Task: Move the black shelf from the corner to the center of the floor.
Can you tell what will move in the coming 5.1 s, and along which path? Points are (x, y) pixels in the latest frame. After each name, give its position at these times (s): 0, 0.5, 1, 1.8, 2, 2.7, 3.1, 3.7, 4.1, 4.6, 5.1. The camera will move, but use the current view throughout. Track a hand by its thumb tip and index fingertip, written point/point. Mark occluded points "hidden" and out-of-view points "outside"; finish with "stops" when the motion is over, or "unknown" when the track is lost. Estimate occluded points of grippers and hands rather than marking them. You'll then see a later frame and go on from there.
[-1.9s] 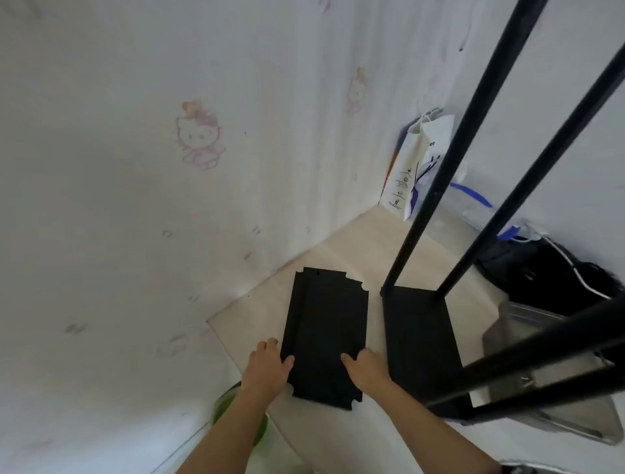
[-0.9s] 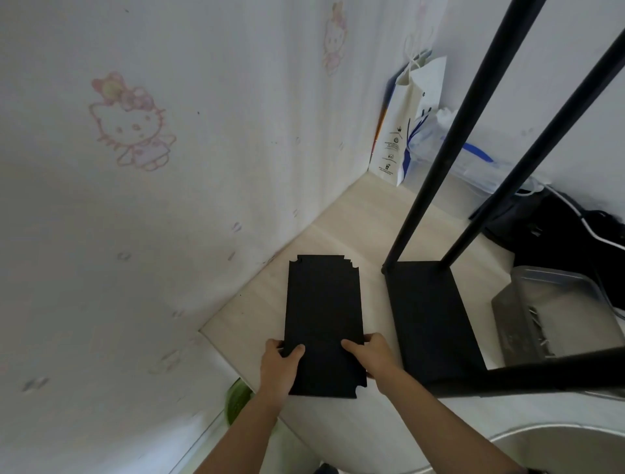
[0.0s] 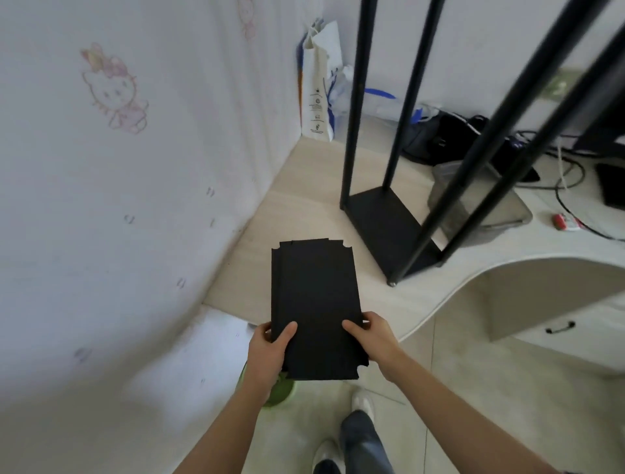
stack of black shelf panels: (316, 308) (377, 367) outside outside outside outside outside outside outside outside outside
left hand: (292, 322)/(278, 322) (354, 387)/(337, 374) outside/(496, 464) outside outside outside outside outside outside outside outside
right hand: (343, 320)/(352, 319) (412, 403)/(418, 396) outside outside outside outside outside outside outside outside outside

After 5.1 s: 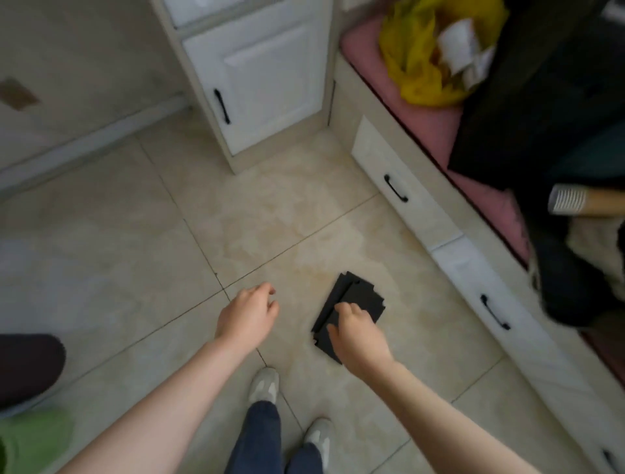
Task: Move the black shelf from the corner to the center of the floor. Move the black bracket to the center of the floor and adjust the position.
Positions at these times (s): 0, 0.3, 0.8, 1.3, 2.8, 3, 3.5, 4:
left hand: (272, 297)/(272, 288) (151, 328)/(154, 312) outside unknown
right hand: (331, 319)/(339, 305) (246, 315)/(254, 281) outside unknown

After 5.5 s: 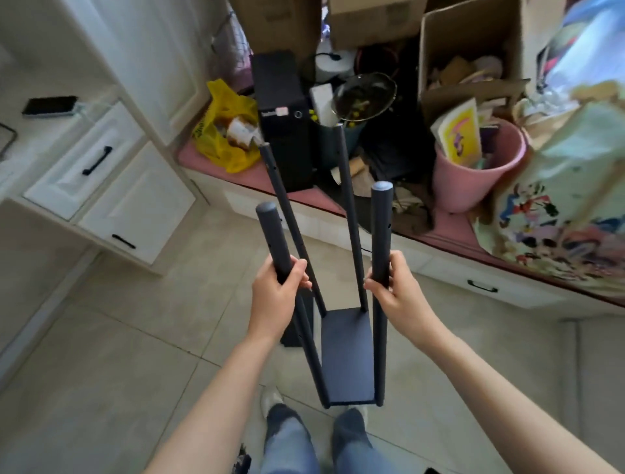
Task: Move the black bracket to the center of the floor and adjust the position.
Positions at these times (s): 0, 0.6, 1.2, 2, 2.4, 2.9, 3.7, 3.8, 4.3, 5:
black four-post bracket: (348, 354) (363, 351) (357, 332) (360, 325) (358, 325) (358, 325) (358, 319) stops
left hand: (302, 262)/(301, 269) (376, 299)/(376, 296) (361, 308)/(360, 302) (355, 333)/(353, 325) (350, 353)/(349, 340) (354, 354)/(352, 342) (242, 366)/(245, 355) (195, 377)/(200, 364) outside outside
right hand: (367, 279)/(371, 266) (433, 306)/(436, 289) (409, 318)/(407, 305) (398, 334)/(398, 324) (396, 362)/(392, 352) (397, 361)/(401, 350) (312, 353)/(313, 341) (270, 355)/(272, 344) (61, 386)/(68, 371) outside

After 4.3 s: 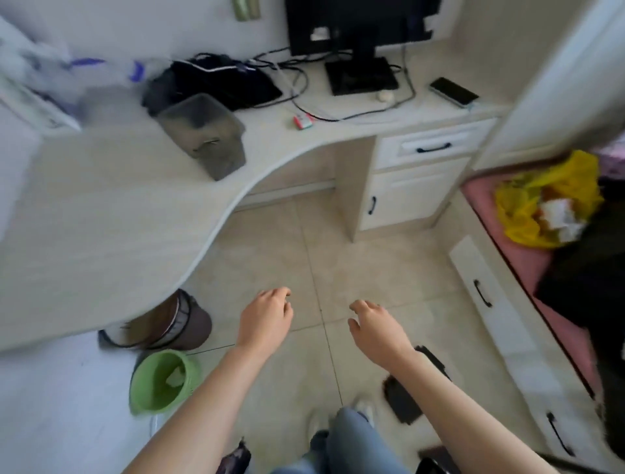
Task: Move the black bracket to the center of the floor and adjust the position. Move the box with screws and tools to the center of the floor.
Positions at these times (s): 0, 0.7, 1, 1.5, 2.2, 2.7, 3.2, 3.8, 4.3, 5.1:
translucent gray box of screws and tools: (205, 135) (205, 135) (205, 135) (217, 150) (223, 167) (261, 169) (336, 210) (367, 288) (428, 370) outside
left hand: (284, 300)/(288, 289) (198, 209)/(197, 204) (175, 157)/(176, 154) (170, 109)/(168, 102) (174, 118)/(174, 128) (208, 129)/(203, 138) (291, 162)/(282, 164) (333, 235)/(326, 224) (411, 314)/(403, 296) outside
right hand: (352, 314)/(354, 303) (269, 188)/(268, 190) (243, 160)/(247, 164) (225, 137)/(225, 149) (242, 141)/(238, 150) (294, 140)/(298, 143) (382, 192)/(381, 195) (420, 304)/(420, 304) (508, 437)/(515, 435) outside

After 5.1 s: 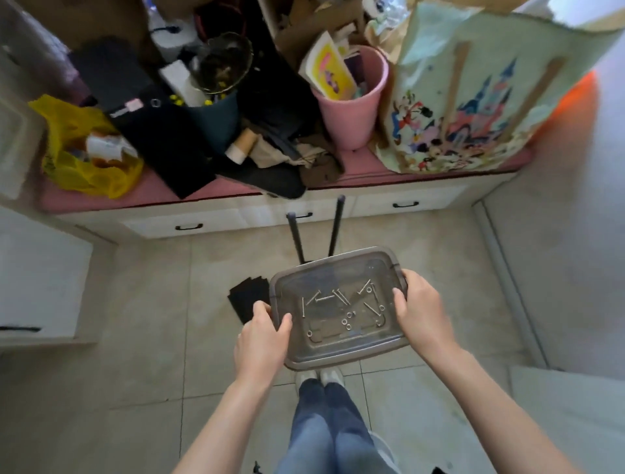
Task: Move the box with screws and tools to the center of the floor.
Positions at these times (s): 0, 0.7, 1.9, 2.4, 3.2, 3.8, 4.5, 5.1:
black four-post bracket: (317, 256) (317, 256) (317, 256) (317, 256) (317, 256) (317, 256) (317, 256) (321, 291)
translucent gray box of screws and tools: (339, 308) (416, 309) (383, 310) (383, 308) (386, 305) (390, 296) (386, 313) (386, 313)
left hand: (284, 311)/(271, 316) (379, 297)/(367, 307) (372, 321)/(373, 329) (372, 320)/(372, 329) (366, 309)/(367, 304) (372, 311)/(366, 299) (321, 333)/(319, 333) (314, 311)/(312, 308)
right hand: (398, 288)/(402, 274) (475, 302)/(480, 290) (402, 292)/(399, 285) (400, 289)/(398, 283) (397, 315)/(409, 304) (403, 306)/(409, 296) (365, 301)/(364, 290) (351, 303)/(349, 301)

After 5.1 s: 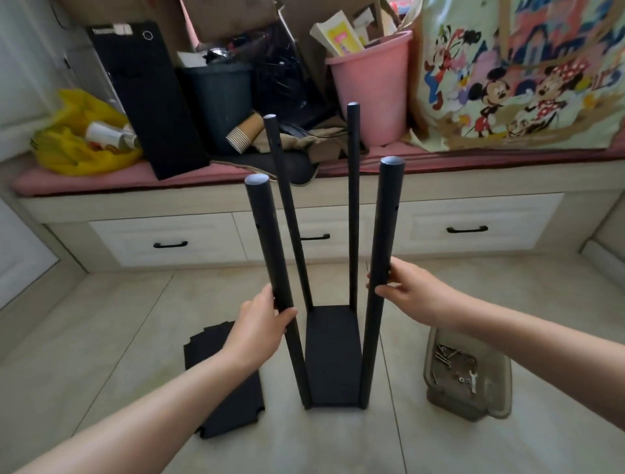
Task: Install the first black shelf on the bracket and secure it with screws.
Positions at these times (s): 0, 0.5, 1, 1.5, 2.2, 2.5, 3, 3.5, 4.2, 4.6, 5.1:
black four-post bracket: (334, 354) (334, 374) (329, 381) (333, 379) (335, 377) (336, 385) (334, 371) (335, 375) (329, 368) stops
left hand: (294, 302)/(289, 292) (279, 300)/(276, 282) (256, 283)/(250, 263) (251, 312)/(241, 275) (312, 316)/(305, 301) (288, 297)/(277, 289) (257, 279)/(251, 266) (252, 284)/(249, 265) (176, 373)/(181, 370) (193, 418)/(192, 409) (211, 414)/(195, 411)
right hand: (376, 287)/(370, 279) (360, 319)/(364, 311) (302, 330)/(299, 312) (357, 324)/(358, 309) (402, 254)/(414, 233) (410, 255)/(414, 230) (411, 274)/(421, 245) (417, 287)/(425, 274) (296, 379)/(305, 383) (253, 413)/(264, 403) (244, 417)/(254, 411)

